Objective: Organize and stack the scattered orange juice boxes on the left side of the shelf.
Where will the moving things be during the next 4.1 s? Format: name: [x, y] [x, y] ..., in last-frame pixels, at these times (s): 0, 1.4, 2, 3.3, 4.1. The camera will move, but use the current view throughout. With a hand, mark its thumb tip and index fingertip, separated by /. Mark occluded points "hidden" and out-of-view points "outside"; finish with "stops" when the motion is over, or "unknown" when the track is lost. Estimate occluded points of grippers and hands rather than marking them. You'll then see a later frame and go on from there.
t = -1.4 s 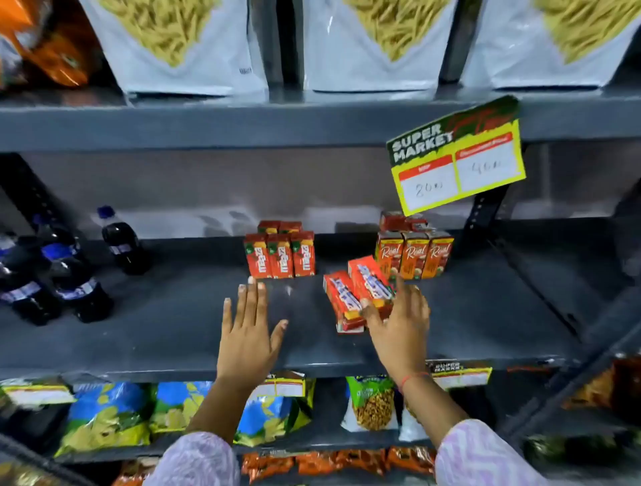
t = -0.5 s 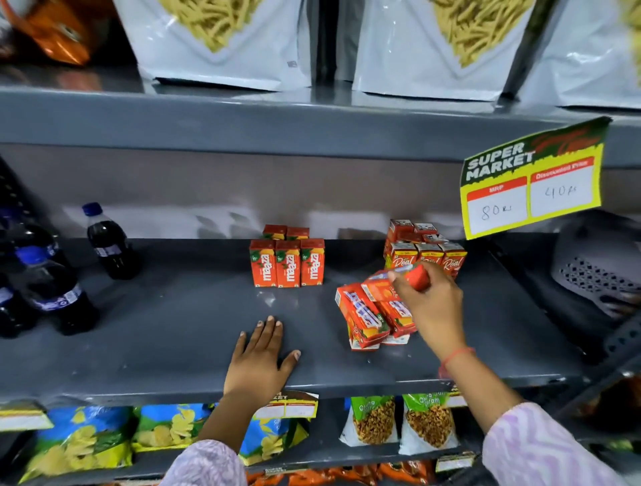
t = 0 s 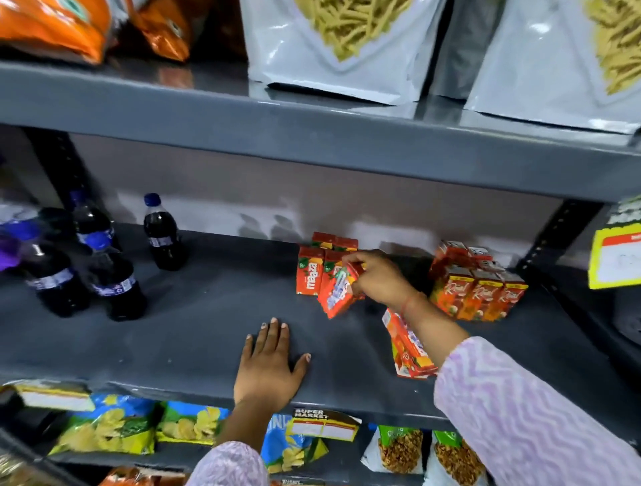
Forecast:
orange Maaza juice box: [339, 289] [317, 298] [306, 301] [310, 295] [310, 295]
orange Maaza juice box: [407, 341] [407, 341] [407, 341] [359, 313] [337, 326]
right hand: [354, 285]/[339, 259] [330, 287]/[302, 268] [312, 283]/[317, 275] [386, 270]/[371, 253] [347, 330]/[332, 307]

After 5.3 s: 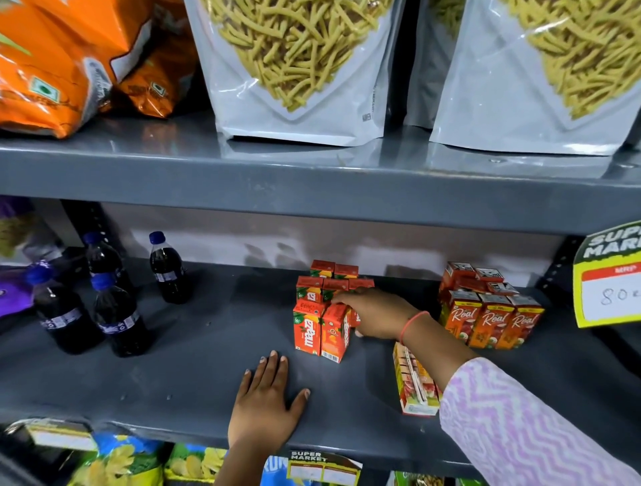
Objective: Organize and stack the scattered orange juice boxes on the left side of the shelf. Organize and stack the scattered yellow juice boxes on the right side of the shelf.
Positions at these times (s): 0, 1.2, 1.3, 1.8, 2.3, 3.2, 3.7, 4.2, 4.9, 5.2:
orange Maaza juice box: hidden [442, 355] [447, 359] [443, 340] [373, 344] [367, 338] stops
yellow Real juice box: [415, 379] [415, 379] [415, 379] [415, 379] [415, 379] [415, 379] [419, 381] [446, 431] [530, 359] [510, 356]
left hand: [302, 390]/[281, 346] [305, 383]/[281, 350] [305, 384]/[281, 350] [308, 384]/[286, 349] [303, 391]/[283, 347] [304, 391]/[281, 348] [307, 385]/[283, 351] [386, 404]/[362, 416] [399, 404]/[384, 407] [398, 402]/[381, 397]
right hand: [350, 323]/[332, 302] [444, 364]/[468, 351] [449, 379]/[465, 375] [457, 368]/[454, 326] [383, 332]/[356, 310] [371, 332]/[381, 314] [409, 400]/[427, 373] [440, 459]/[456, 432] [534, 350]/[507, 323] [512, 344]/[491, 324]

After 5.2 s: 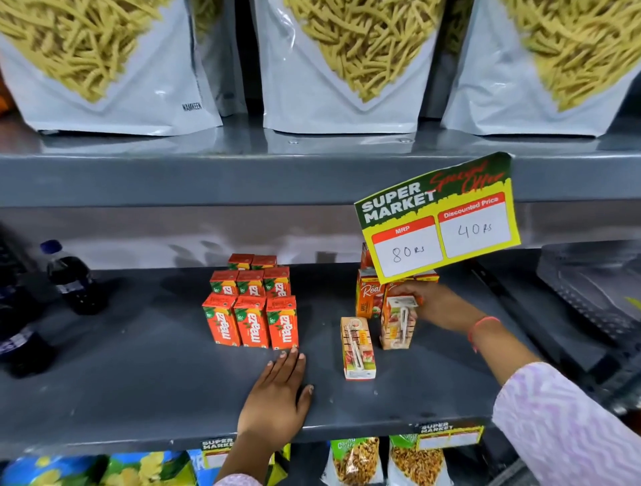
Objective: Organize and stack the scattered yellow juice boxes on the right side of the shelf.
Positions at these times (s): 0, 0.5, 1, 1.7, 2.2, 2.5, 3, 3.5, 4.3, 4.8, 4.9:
yellow Real juice box: [399, 322] [405, 320] [395, 316] [397, 317] [397, 317] [397, 317] [397, 317] [397, 317] [398, 313] [404, 329] [406, 340]
yellow Real juice box: [358, 348] [358, 348] [358, 348] [383, 377] [464, 340] [440, 315] [441, 320] [435, 316] [428, 313] [432, 327] [437, 339]
left hand: [308, 379]/[301, 377] [308, 382]/[303, 388] [306, 388]/[299, 345] [333, 385]/[324, 352] [371, 373]/[357, 340] [365, 370]/[355, 338] [366, 372]/[356, 338] [365, 372]/[354, 339] [395, 333]/[387, 319] [397, 348]/[397, 338] [397, 358]/[395, 345]
right hand: [405, 311]/[389, 295] [418, 317]/[396, 297] [388, 305]/[413, 291] [392, 403]/[412, 388] [485, 342]/[458, 315] [463, 309]/[428, 293] [452, 315]/[435, 304] [448, 309]/[435, 289] [419, 328]/[424, 322] [424, 344]/[432, 336] [428, 356]/[436, 348]

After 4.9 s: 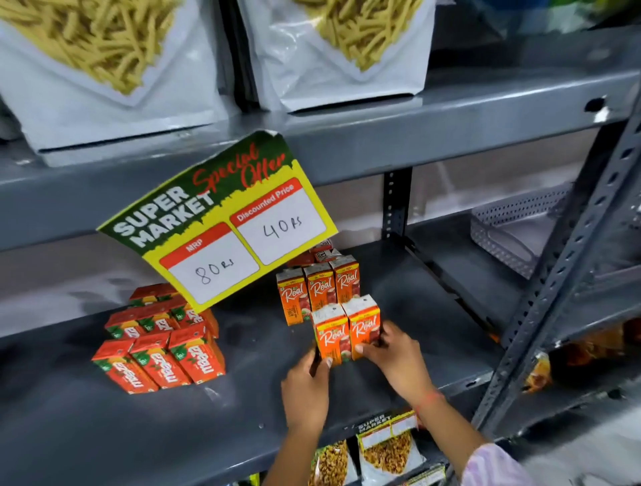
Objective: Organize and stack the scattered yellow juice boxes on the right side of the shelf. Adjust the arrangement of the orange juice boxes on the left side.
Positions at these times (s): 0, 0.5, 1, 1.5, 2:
orange Maaza juice box: [125, 367] [125, 367] [125, 367] [128, 362] [124, 395]
orange Maaza juice box: [160, 362] [160, 362] [160, 362] [160, 354] [160, 385]
orange Maaza juice box: [197, 354] [197, 354] [197, 354] [194, 345] [195, 373]
left hand: [327, 356]/[325, 343] [304, 375]/[281, 359] [140, 386]/[84, 381] [151, 369]/[136, 367] [145, 406]/[134, 409]
right hand: [356, 347]/[365, 336] [375, 364]/[389, 335] [196, 385]/[237, 339] [171, 369]/[201, 339] [167, 402]/[195, 375]

